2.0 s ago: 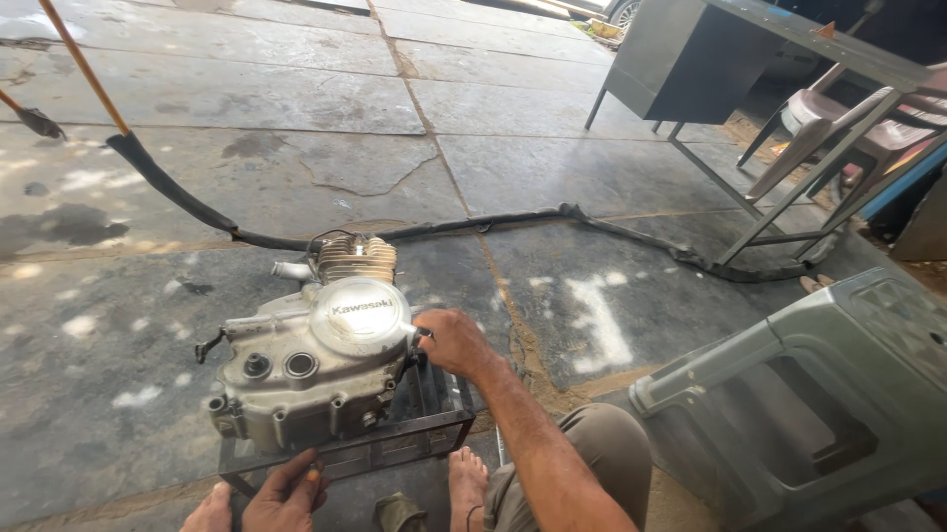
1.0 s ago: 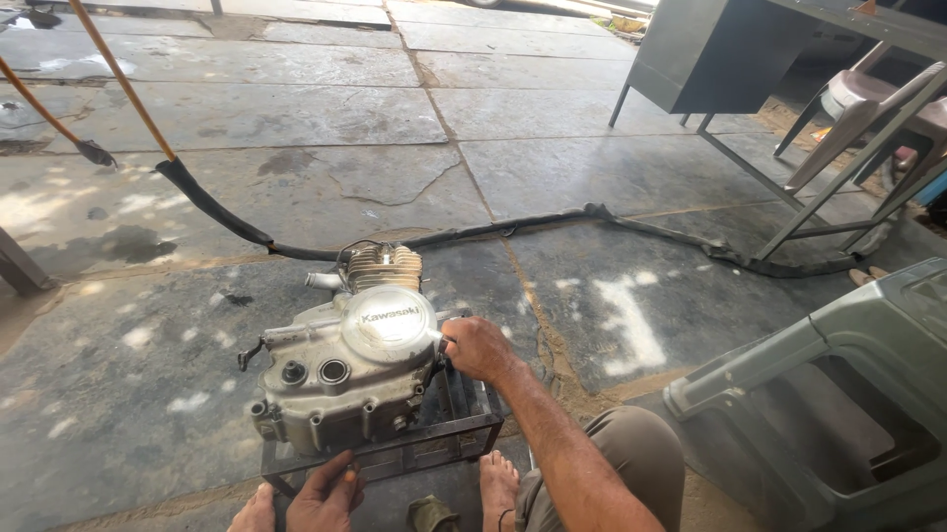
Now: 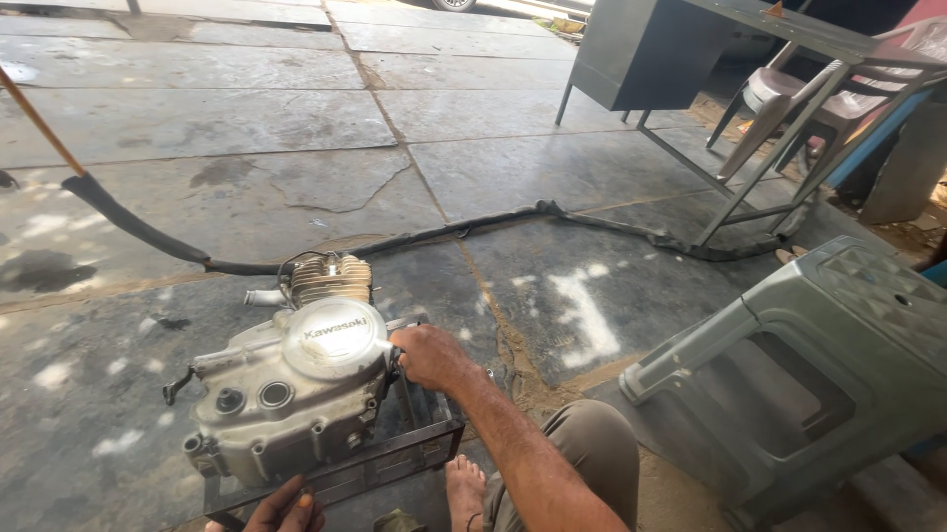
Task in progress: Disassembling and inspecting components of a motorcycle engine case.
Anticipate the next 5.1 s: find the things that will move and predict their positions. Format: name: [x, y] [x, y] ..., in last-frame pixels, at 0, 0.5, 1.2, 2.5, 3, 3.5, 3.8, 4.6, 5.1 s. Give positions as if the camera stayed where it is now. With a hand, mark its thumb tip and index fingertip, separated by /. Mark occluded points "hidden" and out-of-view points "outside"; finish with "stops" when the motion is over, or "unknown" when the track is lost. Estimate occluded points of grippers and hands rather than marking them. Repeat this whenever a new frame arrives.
dark steel engine case bolt: hidden hidden [398, 347] [412, 355] [409, 356] [352, 409] [313, 472] [306, 446] [385, 396]
left hand: [304, 499]/[299, 488] [307, 499]/[295, 489] [299, 511]/[290, 490] [156, 471]/[144, 461] [154, 473]/[138, 457] [271, 476]/[248, 435] [309, 482]/[297, 453] [249, 419]/[253, 387] outside/[28, 394]
right hand: [404, 354]/[400, 355] [401, 360]/[402, 356] [395, 357]/[397, 352] [409, 370]/[410, 346] [405, 370]/[409, 351] [355, 422]/[347, 407] [320, 479]/[307, 465] [322, 439]/[310, 434] [394, 400]/[381, 388]

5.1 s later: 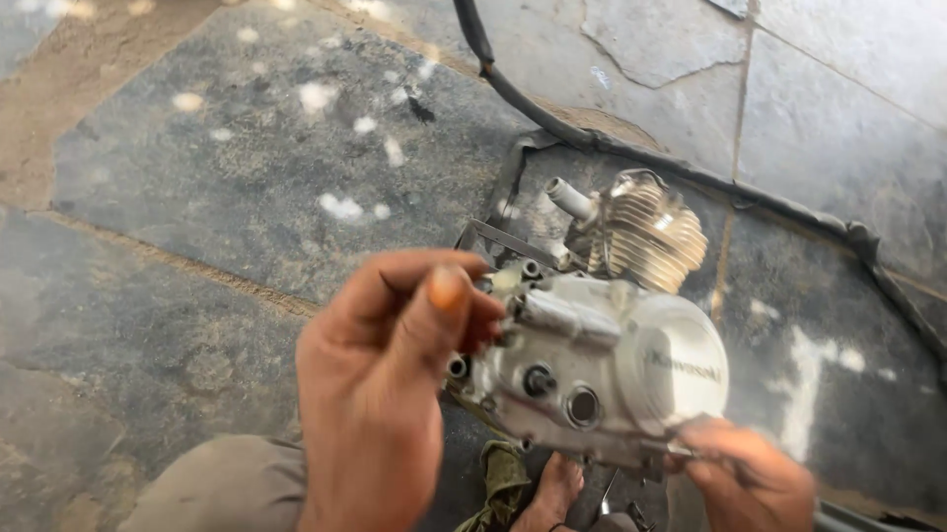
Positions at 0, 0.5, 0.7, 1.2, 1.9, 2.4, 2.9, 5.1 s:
dark steel engine case bolt: [684, 451] hidden hidden hidden [559, 298] [536, 300] hidden hidden
left hand: [442, 290]/[468, 284] [391, 397]/[388, 388] [353, 428]/[352, 410] [345, 431]/[347, 416] [355, 445]/[350, 423] [355, 452]/[352, 426] [386, 435]/[379, 421] unknown
right hand: [692, 465]/[687, 439] [825, 471]/[804, 457] [894, 470]/[871, 454] [938, 442]/[913, 422] [590, 313]/[583, 283] [549, 304]/[539, 286] [551, 294]/[554, 301] outside

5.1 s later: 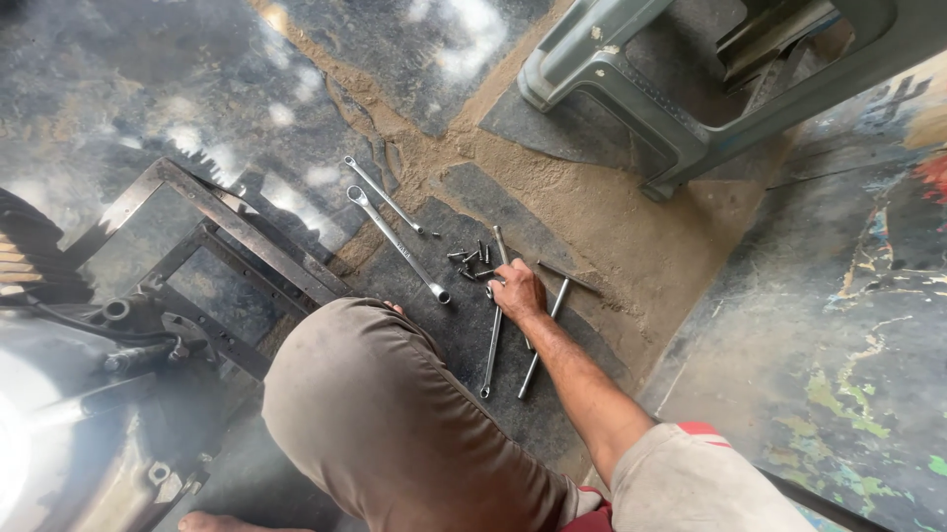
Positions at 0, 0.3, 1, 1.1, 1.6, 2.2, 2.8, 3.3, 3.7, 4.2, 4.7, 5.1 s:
dark steel engine case bolt: hidden hidden [251, 132] [99, 386] [77, 519] [88, 531] hidden hidden hidden hidden hidden hidden
right hand: [490, 285]/[497, 279] [484, 282]/[481, 278] [258, 138]/[232, 96] [94, 356]/[46, 350] [102, 518]/[74, 510] [131, 520]/[90, 531] [97, 521]/[127, 489] outside/[77, 499] [161, 479]/[146, 482] outside/[170, 502] [109, 523]/[162, 466] [104, 501]/[159, 451]

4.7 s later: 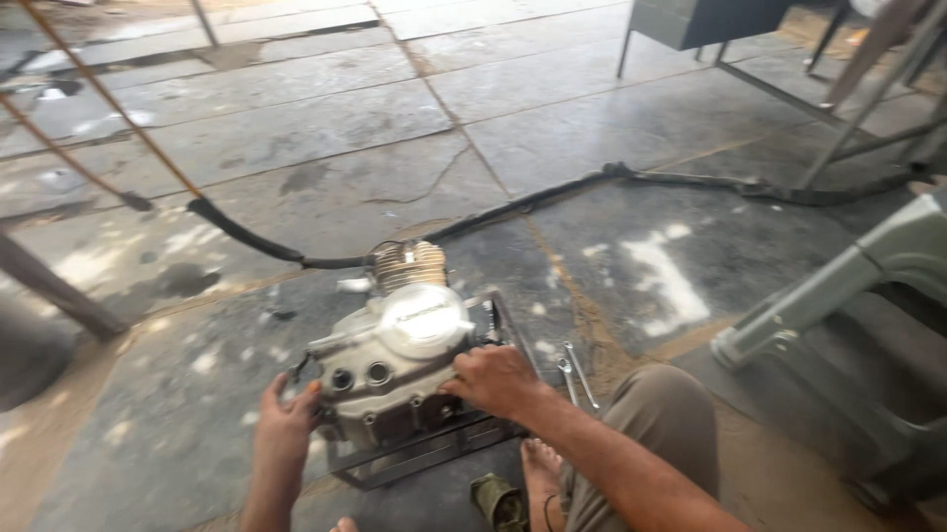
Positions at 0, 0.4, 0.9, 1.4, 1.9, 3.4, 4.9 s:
left hand: [307, 383]/[280, 378] [310, 383]/[279, 381] [307, 385]/[277, 383] [305, 387]/[274, 385] [306, 386]/[275, 381] outside/[332, 501] unknown
right hand: [442, 386]/[466, 380] [441, 380]/[464, 377] [444, 380]/[462, 378] [443, 382]/[463, 380] [445, 379]/[460, 380] [714, 417]/[713, 420] [624, 439]/[618, 449]

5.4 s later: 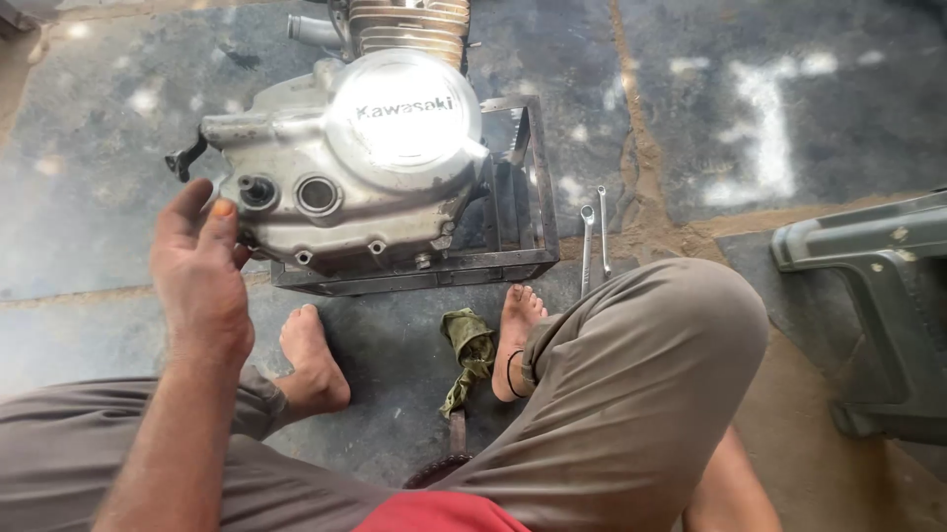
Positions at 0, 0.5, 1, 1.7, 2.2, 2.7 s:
dark steel engine case bolt: hidden [483, 190] [379, 226] [399, 199] hidden hidden
left hand: [220, 206]/[207, 184] [253, 189]/[201, 158] [258, 195]/[199, 154] [258, 195]/[200, 151] [261, 203]/[205, 158] [259, 206]/[209, 164]
right hand: [704, 250]/[696, 250] [521, 174]/[511, 159] [391, 224]/[380, 209] [398, 205]/[398, 195] [379, 229]/[407, 222] [388, 230]/[402, 229]

